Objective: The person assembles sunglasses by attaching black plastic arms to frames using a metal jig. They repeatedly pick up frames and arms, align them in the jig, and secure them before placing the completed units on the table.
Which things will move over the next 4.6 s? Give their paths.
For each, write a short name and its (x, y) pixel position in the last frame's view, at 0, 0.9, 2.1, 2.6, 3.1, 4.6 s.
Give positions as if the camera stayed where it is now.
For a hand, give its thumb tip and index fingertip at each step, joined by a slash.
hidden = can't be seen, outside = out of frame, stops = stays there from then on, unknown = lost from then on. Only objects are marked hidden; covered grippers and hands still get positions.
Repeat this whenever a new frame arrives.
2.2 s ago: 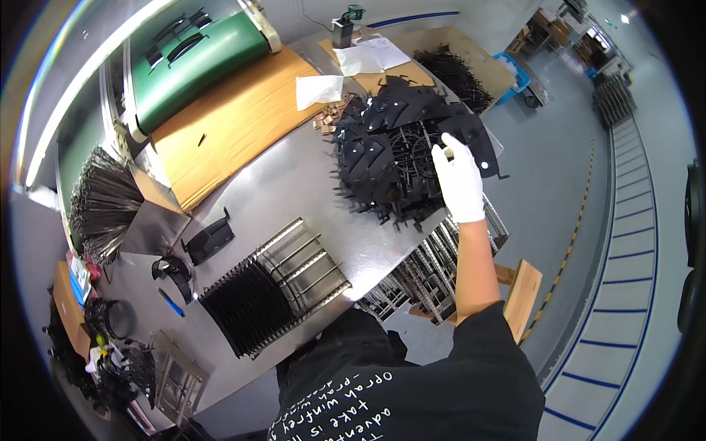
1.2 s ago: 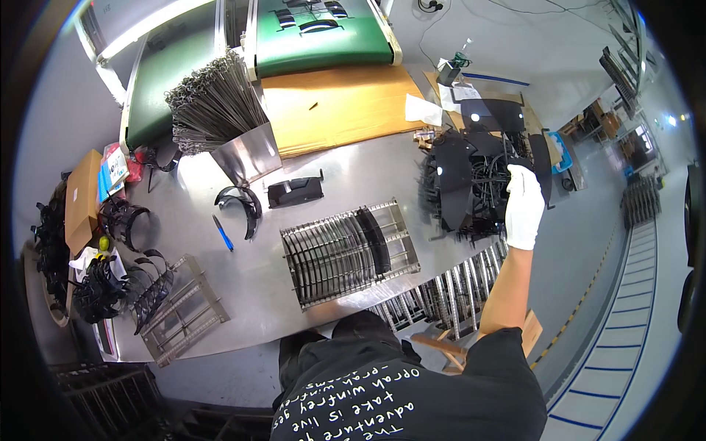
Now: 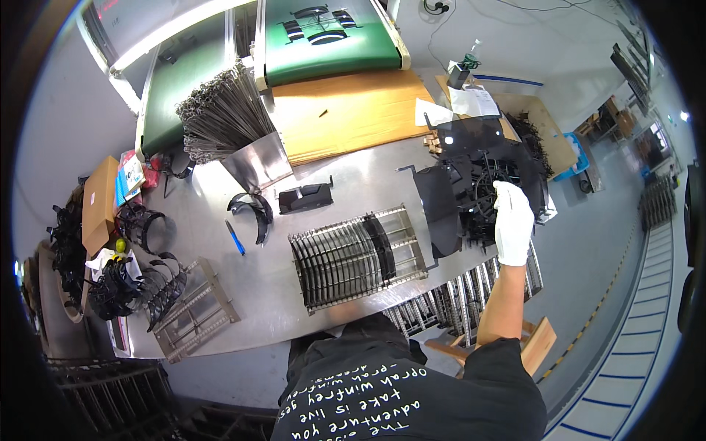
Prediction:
wire hanger with black curved plastic panels: (482, 174) (470, 176) (433, 170) (435, 169) (433, 170) (282, 240)
left hand: (231, 340)/(241, 348) (247, 353)/(258, 360) (296, 418)/(308, 415) (296, 408)/(296, 398) (294, 429)/(300, 428) (270, 398)/(264, 401)
right hand: (503, 190)/(498, 184) (491, 192)/(485, 186) (464, 170)/(454, 165) (459, 172)/(451, 167) (456, 172)/(446, 165) (279, 370)/(274, 369)

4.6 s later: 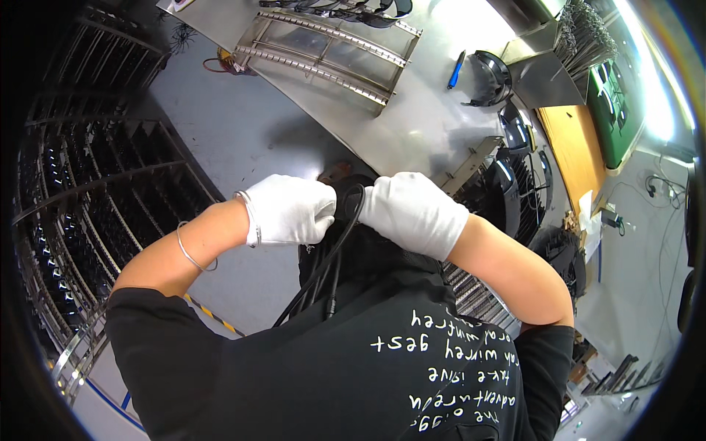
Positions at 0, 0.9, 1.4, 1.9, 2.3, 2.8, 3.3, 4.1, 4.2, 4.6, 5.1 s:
black electronic box with cables: hidden hidden hidden hidden hidden hidden (345, 246) (354, 260) (350, 256) (340, 245) (377, 268)
left hand: (325, 224)/(312, 217) (316, 198)/(309, 191) (322, 194)/(315, 189) (321, 214)/(298, 212) (314, 244)/(289, 256) (299, 261)/(284, 267) (335, 253)/(329, 230) (326, 279)/(330, 272) (325, 273)/(329, 262) (324, 218)/(324, 223) (352, 308)/(334, 301)
right hand: (382, 214)/(378, 207) (425, 221)/(430, 223) (379, 283)/(375, 274) (385, 296)/(381, 287) (383, 297)/(382, 286) (374, 299)/(348, 280) (390, 306)/(363, 296) (385, 296)/(362, 286) (382, 292)/(361, 282) (392, 305)/(368, 293) (420, 285)/(402, 276)

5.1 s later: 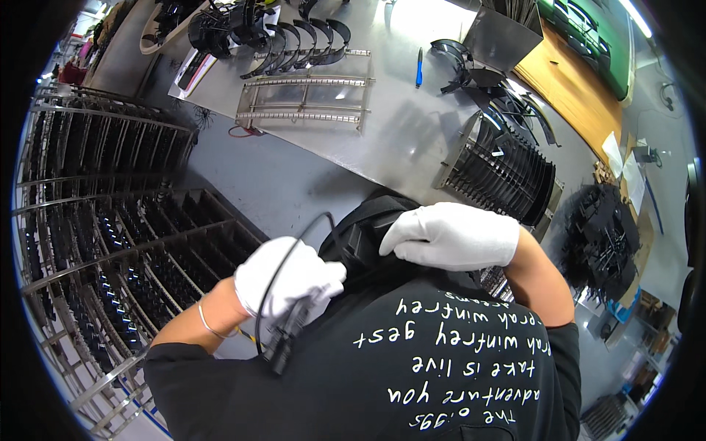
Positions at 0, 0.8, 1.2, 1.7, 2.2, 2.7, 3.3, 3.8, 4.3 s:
black electronic box with cables: (355, 249) (324, 207) (345, 217) (353, 225) (358, 192) (323, 220) (394, 197) (373, 245) (356, 248)
left hand: (337, 285)/(324, 283) (260, 185)/(280, 192) (311, 188)/(325, 183) (346, 249)/(359, 192) (333, 253)/(324, 222) (333, 253)/(323, 266) (376, 242)/(367, 234) (339, 237)/(338, 236) (334, 231)/(333, 233)
right hand: (401, 259)/(388, 256) (322, 252)/(313, 151) (351, 184)/(327, 179) (378, 159)/(342, 183) (365, 222)/(359, 175) (341, 251)/(333, 199) (410, 229)/(412, 174) (411, 253)/(382, 223) (391, 267)/(370, 231)

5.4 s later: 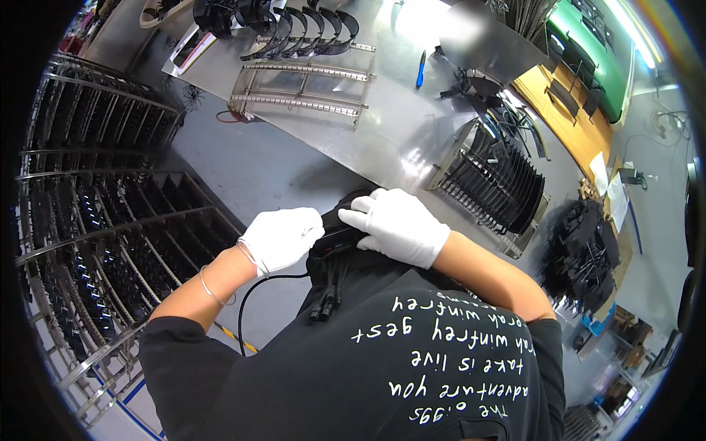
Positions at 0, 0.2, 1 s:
left hand: (319, 231)/(311, 231) (316, 233)/(307, 231) (361, 252)/(367, 252)
right hand: (364, 243)/(349, 215) (354, 244)/(347, 219) (405, 255)/(411, 251)

